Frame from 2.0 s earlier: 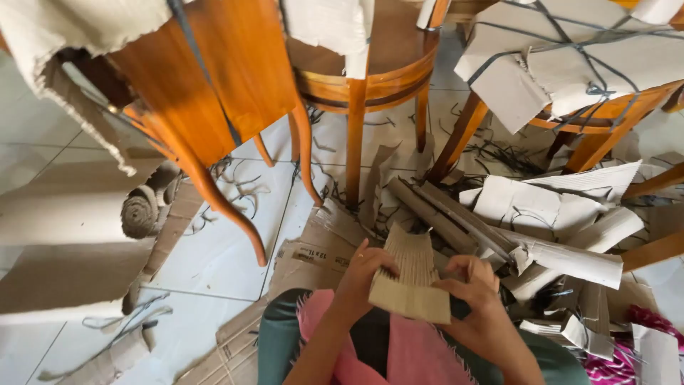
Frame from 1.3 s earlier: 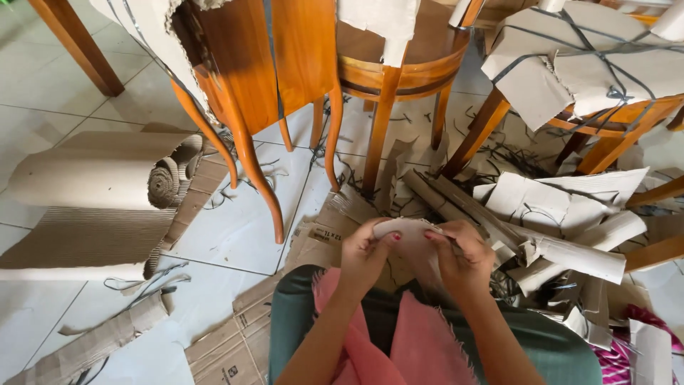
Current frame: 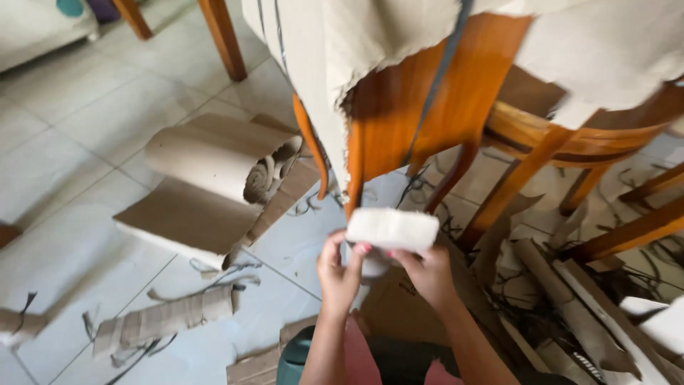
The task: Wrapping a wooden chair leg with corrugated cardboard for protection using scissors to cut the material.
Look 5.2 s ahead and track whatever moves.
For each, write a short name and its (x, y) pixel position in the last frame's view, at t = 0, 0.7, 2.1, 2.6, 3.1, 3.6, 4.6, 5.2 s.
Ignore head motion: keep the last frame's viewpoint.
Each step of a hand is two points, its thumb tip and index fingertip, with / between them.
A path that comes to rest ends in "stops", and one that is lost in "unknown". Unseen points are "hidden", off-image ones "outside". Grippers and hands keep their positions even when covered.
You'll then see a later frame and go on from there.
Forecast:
small corrugated cardboard piece: (389, 235) (369, 219) hidden (381, 252) (377, 251) (386, 248) (373, 262) (355, 272)
wooden side table with curved legs: (401, 96) (401, 96) (401, 96) (401, 96) (401, 96) (401, 96) (419, 121) (432, 155)
left hand: (367, 245)/(355, 233) (359, 219)/(351, 203) (381, 253)/(375, 234) (375, 251)/(372, 229) (364, 241)/(383, 243) (368, 245)/(388, 242) (349, 263)/(364, 245) (338, 268)/(350, 263)
right hand: (393, 254)/(398, 242) (356, 245)/(373, 215) (388, 220)/(383, 238) (381, 268)/(387, 252) (370, 264)/(378, 251) (372, 281)/(387, 246) (457, 203)/(468, 200) (475, 253)/(496, 240)

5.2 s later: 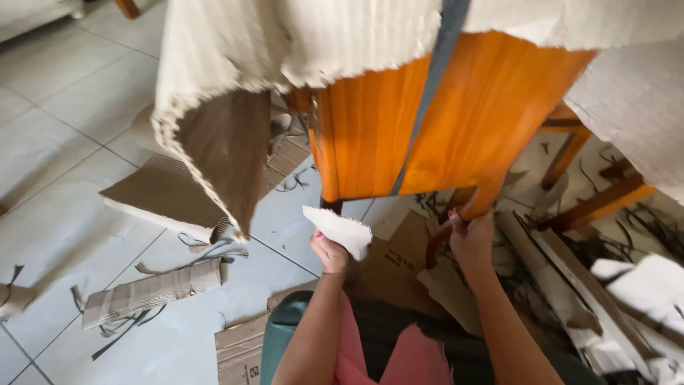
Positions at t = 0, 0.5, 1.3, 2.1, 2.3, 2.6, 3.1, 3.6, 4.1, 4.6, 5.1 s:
small corrugated cardboard piece: (342, 232) (341, 224) (341, 221) (350, 216) (350, 216) (351, 215) (340, 214) (340, 213) (337, 219) (335, 212) (335, 212)
wooden side table with curved legs: (411, 107) (417, 116) (417, 120) (400, 122) stops
tangled gray plastic tie: hidden hidden hidden (386, 223) (409, 215) (391, 210) (355, 226) (317, 215) (318, 221) (314, 214) (285, 216)
left hand: (325, 228)/(338, 225) (326, 233)/(323, 210) (338, 239)/(318, 234) (338, 235)/(330, 226) (340, 235)/(334, 226) (343, 233)/(334, 216) (321, 220)/(325, 190) (322, 219)/(318, 213) (341, 233)/(317, 218) (319, 211)/(305, 203) (274, 224)/(269, 218)
right hand: (458, 215)/(478, 203) (448, 238)/(466, 223) (446, 288)/(444, 279) (405, 243)/(399, 226) (421, 233)/(418, 226) (389, 214)/(391, 209) (332, 234)/(342, 194) (323, 229)/(336, 204) (324, 221)/(348, 208) (326, 224)/(352, 213) (316, 207)/(352, 194)

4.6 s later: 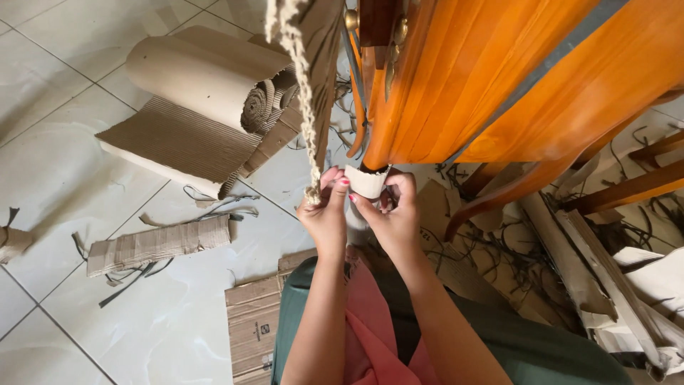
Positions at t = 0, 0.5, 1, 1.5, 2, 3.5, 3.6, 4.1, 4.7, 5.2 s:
tangled gray plastic tie: (342, 184) (308, 182) (310, 196) (424, 230) (393, 237) (395, 218) (400, 224) (433, 230) (416, 239) (432, 236)
left hand: (347, 180)/(332, 171) (295, 191)/(290, 183) (307, 200)/(312, 199) (404, 236)/(433, 242) (370, 206)/(381, 197) (384, 197)/(384, 199) (393, 207)/(383, 201) (369, 204)/(381, 204) (380, 196)/(390, 205) (377, 196)/(356, 182)
right hand: (355, 196)/(385, 185) (345, 176)/(388, 164) (359, 187)/(386, 174) (361, 185)/(388, 163) (388, 205)/(385, 180) (398, 240)/(398, 216) (396, 237)/(391, 224) (505, 272)/(493, 269) (423, 267)/(423, 246) (465, 271)/(463, 260)

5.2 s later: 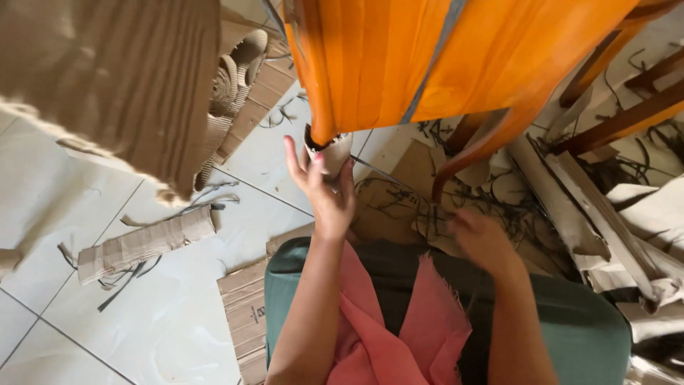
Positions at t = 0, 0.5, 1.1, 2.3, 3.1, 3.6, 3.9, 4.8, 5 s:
small corrugated cardboard piece: (331, 155) (334, 154) (324, 157) (324, 168) (327, 162) (312, 150) (293, 142) stops
long gray plastic tie: hidden hidden (398, 199) (392, 178) (373, 164) (320, 194) (324, 184) (333, 165) (328, 162)
left hand: (349, 163)/(318, 152) (346, 154)/(297, 139) (349, 169)/(309, 153) (322, 175)/(312, 157) (312, 152)/(312, 142) (331, 171)/(324, 169) (334, 168)/(335, 165) (322, 161)/(336, 166) (320, 157)/(329, 156)
right hand: (453, 228)/(452, 216) (479, 238)/(494, 224) (377, 217)/(380, 215) (397, 141)/(398, 145) (387, 179)/(385, 171) (339, 175)/(330, 182) (339, 181)/(337, 187) (348, 172)/(340, 156) (336, 171)/(332, 171)

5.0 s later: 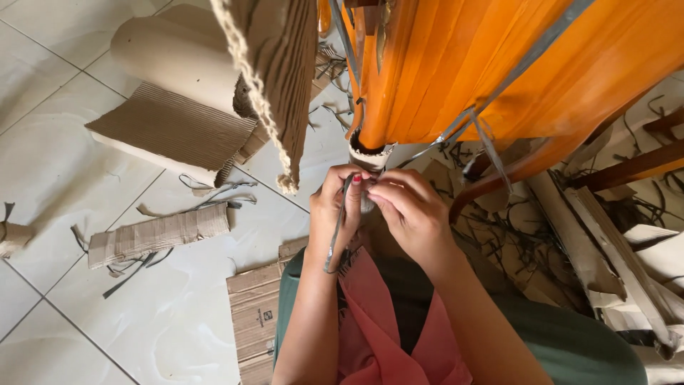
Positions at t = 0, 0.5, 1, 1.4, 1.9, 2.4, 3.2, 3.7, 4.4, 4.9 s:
long gray plastic tie: (366, 182) (367, 185) (366, 187) (367, 183) (373, 190) (367, 193) (343, 180) (337, 173) (361, 184) (364, 182)
left hand: (357, 176)/(365, 176) (360, 172)/(368, 174) (350, 166)/(360, 174) (365, 180)/(363, 186) (379, 199)/(374, 190) (361, 214)/(363, 220) (303, 150)/(314, 144) (275, 132)/(224, 125) (350, 165)/(320, 151) (347, 170)/(349, 169)
right hand: (373, 191)/(369, 191) (376, 191)/(374, 199) (376, 184)/(374, 187) (383, 187)/(381, 189) (386, 192)/(375, 201) (385, 189)/(376, 192) (372, 203)/(371, 214) (375, 201)/(373, 205) (382, 186)/(373, 198) (381, 184)/(372, 197)

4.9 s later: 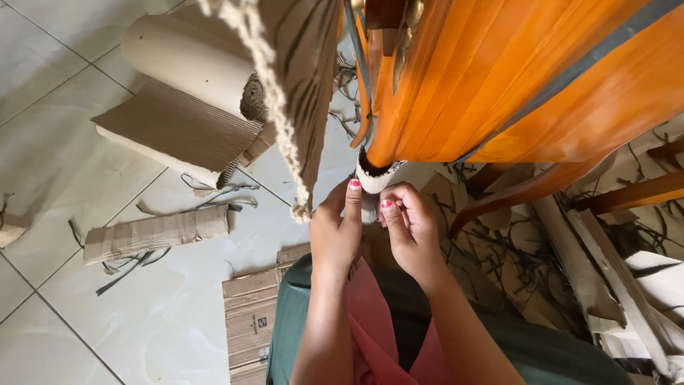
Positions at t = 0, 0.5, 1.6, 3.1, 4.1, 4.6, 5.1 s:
long gray plastic tie: (371, 195) (368, 197) (363, 191) (363, 198) (396, 192) (394, 199) (406, 196)
left hand: (355, 182)/(356, 180) (319, 173)/(328, 175) (322, 164)/(333, 168) (380, 194)/(374, 189) (374, 202)/(383, 192) stops
right hand: (388, 198)/(379, 211) (395, 201)/(390, 209) (378, 201)/(383, 220) (386, 211)/(389, 228) (477, 229)/(497, 201) (411, 214)/(425, 205) (427, 229)/(437, 217)

